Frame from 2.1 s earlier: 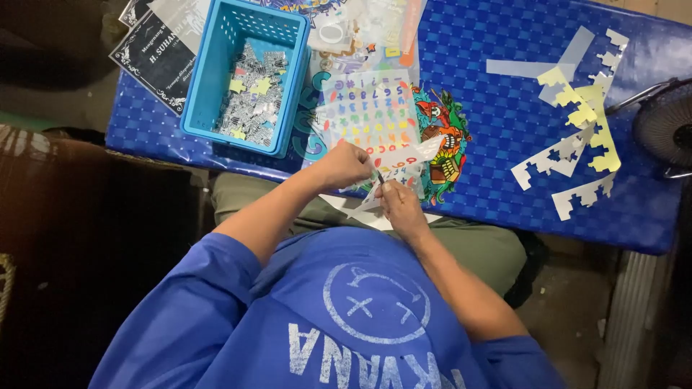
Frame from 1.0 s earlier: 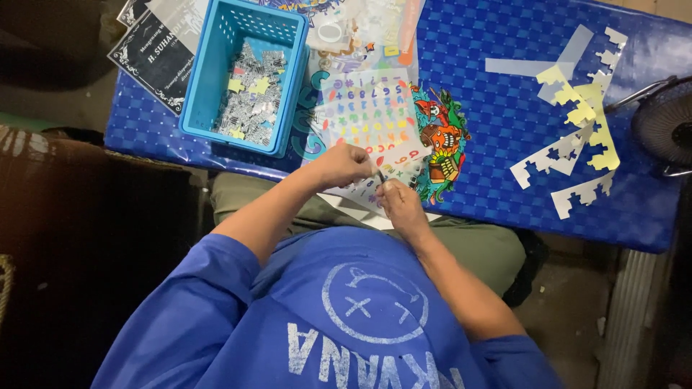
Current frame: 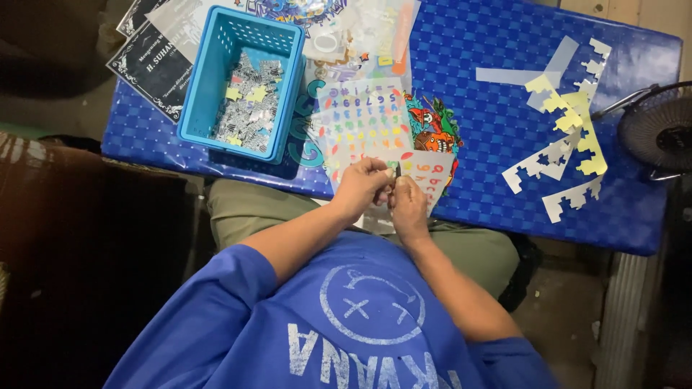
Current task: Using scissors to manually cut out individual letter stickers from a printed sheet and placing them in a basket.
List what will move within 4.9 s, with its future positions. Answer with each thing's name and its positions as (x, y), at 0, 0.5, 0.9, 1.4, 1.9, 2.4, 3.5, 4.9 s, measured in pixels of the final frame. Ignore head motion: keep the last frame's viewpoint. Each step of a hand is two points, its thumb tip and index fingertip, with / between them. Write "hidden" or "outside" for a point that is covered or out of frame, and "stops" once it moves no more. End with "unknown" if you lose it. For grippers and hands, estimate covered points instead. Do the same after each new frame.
partly cut alphabet sticker sheet: (402, 185) (399, 182) (397, 183) (390, 184) (387, 183) (377, 179) (374, 179) (367, 175)

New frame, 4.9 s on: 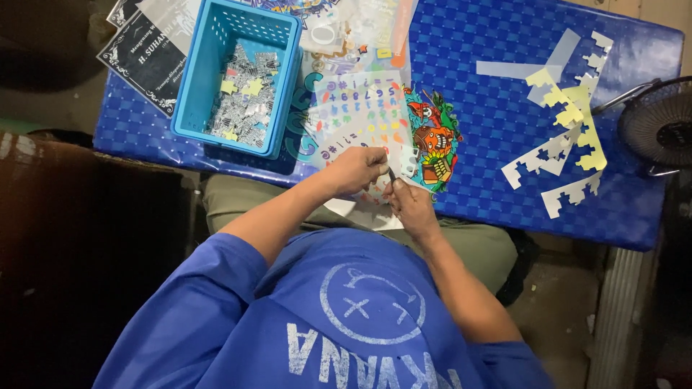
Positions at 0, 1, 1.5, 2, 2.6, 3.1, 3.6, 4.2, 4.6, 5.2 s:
left hand: (383, 168)/(381, 174) (382, 170)/(382, 176) (387, 174)/(389, 181) (386, 173)/(388, 181) (386, 172)/(387, 181) (389, 173)/(389, 181) (384, 175)/(380, 180) (389, 175)/(385, 183) (392, 178)/(386, 184) (379, 185)/(381, 187)

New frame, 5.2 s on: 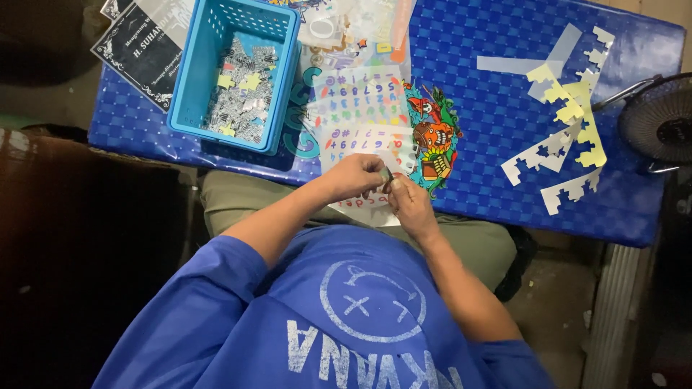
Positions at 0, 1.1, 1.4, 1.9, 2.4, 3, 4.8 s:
small red-handled scissors: (389, 177) (392, 176) (392, 180) (391, 180) (390, 180) (390, 182) (456, 167)
left hand: (378, 181)/(381, 183) (381, 173)/(381, 175) (385, 176)/(384, 177) (385, 176)/(383, 177) (382, 180)/(384, 180) (381, 182)/(385, 182) (226, 95)/(228, 105)
right hand: (397, 179)/(389, 197) (399, 179)/(388, 194) (398, 182)/(393, 202) (397, 180)/(397, 207) (393, 180)/(394, 205) (394, 182)/(390, 202) (461, 164)/(446, 166)

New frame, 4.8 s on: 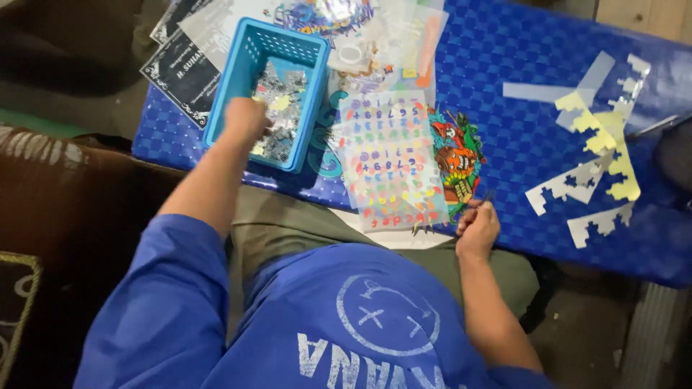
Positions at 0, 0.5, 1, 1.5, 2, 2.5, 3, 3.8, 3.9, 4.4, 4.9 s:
small red-handled scissors: (482, 204) (484, 214) (470, 213) (458, 210) (448, 209) (449, 214) (444, 220) (429, 231) (426, 233) (460, 228) (442, 231)
partly cut alphabet sticker sheet: (398, 188) (398, 188) (406, 180) (404, 179) (401, 183) (402, 176) (393, 178) (397, 179) (396, 185) (417, 183) (414, 179)
left hand: (263, 110)/(264, 120) (366, 190)/(368, 177) (382, 215)/(387, 181) (385, 209)/(387, 182) (372, 231)/(389, 188) (368, 199)/(378, 193) (365, 192)/(372, 188) (392, 198)/(389, 190) (390, 197)/(388, 189) (380, 166)/(357, 141) (390, 206)/(386, 199)
right hand: (488, 203)/(471, 202) (475, 206)/(470, 215) (469, 214)/(468, 212) (454, 209)/(458, 207) (439, 213)/(452, 202) (446, 213)/(446, 209) (433, 218)/(434, 211) (418, 218)/(410, 213) (414, 221)/(407, 215) (455, 216)/(452, 204) (436, 219)/(431, 206)

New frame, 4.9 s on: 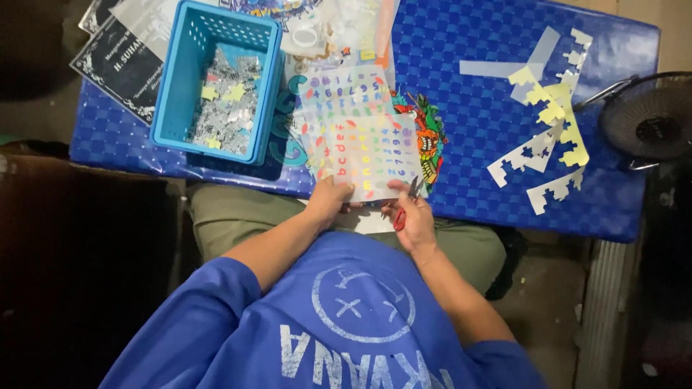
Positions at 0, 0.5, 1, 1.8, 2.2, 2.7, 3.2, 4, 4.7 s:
small red-handled scissors: (408, 204) (405, 206) (406, 202) (410, 196) (414, 194) (398, 185) (390, 164) (402, 152) (402, 176)
partly cut alphabet sticker sheet: (374, 159) (362, 152) (358, 151) (355, 148) (365, 148) (367, 144) (384, 137) (369, 159) (367, 163)
left hand: (355, 188)/(350, 182) (352, 188)/(348, 177) (356, 193)/(350, 180) (353, 194)/(349, 179) (347, 188)/(344, 176) (350, 174)/(361, 166) (354, 177)/(355, 165) (348, 168)/(351, 169) (330, 184)/(331, 175)
right hand: (400, 194)/(394, 182) (399, 197)/(393, 185) (404, 195)/(395, 190) (399, 195)/(394, 193) (401, 194)/(398, 189) (386, 177)/(381, 167) (376, 157)/(382, 164) (398, 148)/(390, 151) (404, 177)/(391, 177)

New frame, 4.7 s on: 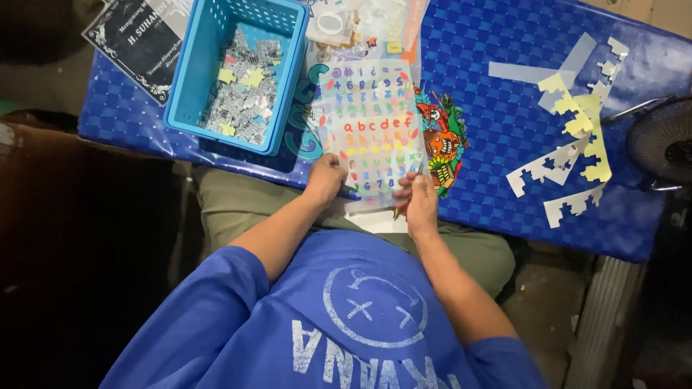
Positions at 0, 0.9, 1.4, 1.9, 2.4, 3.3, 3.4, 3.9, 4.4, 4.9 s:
small red-handled scissors: (417, 177) (420, 189) (382, 184) (359, 180) (366, 178) (370, 176) stops
left hand: (341, 179)/(342, 169) (341, 159)/(343, 165) (343, 164)/(342, 169) (345, 162)/(341, 171) (353, 163)/(351, 170) (359, 165)/(355, 176) stops
right hand: (419, 179)/(406, 177) (430, 178)/(412, 175) (382, 176)/(373, 178) (363, 180)/(361, 200) (371, 181)/(361, 190) (374, 180)/(366, 194) stops

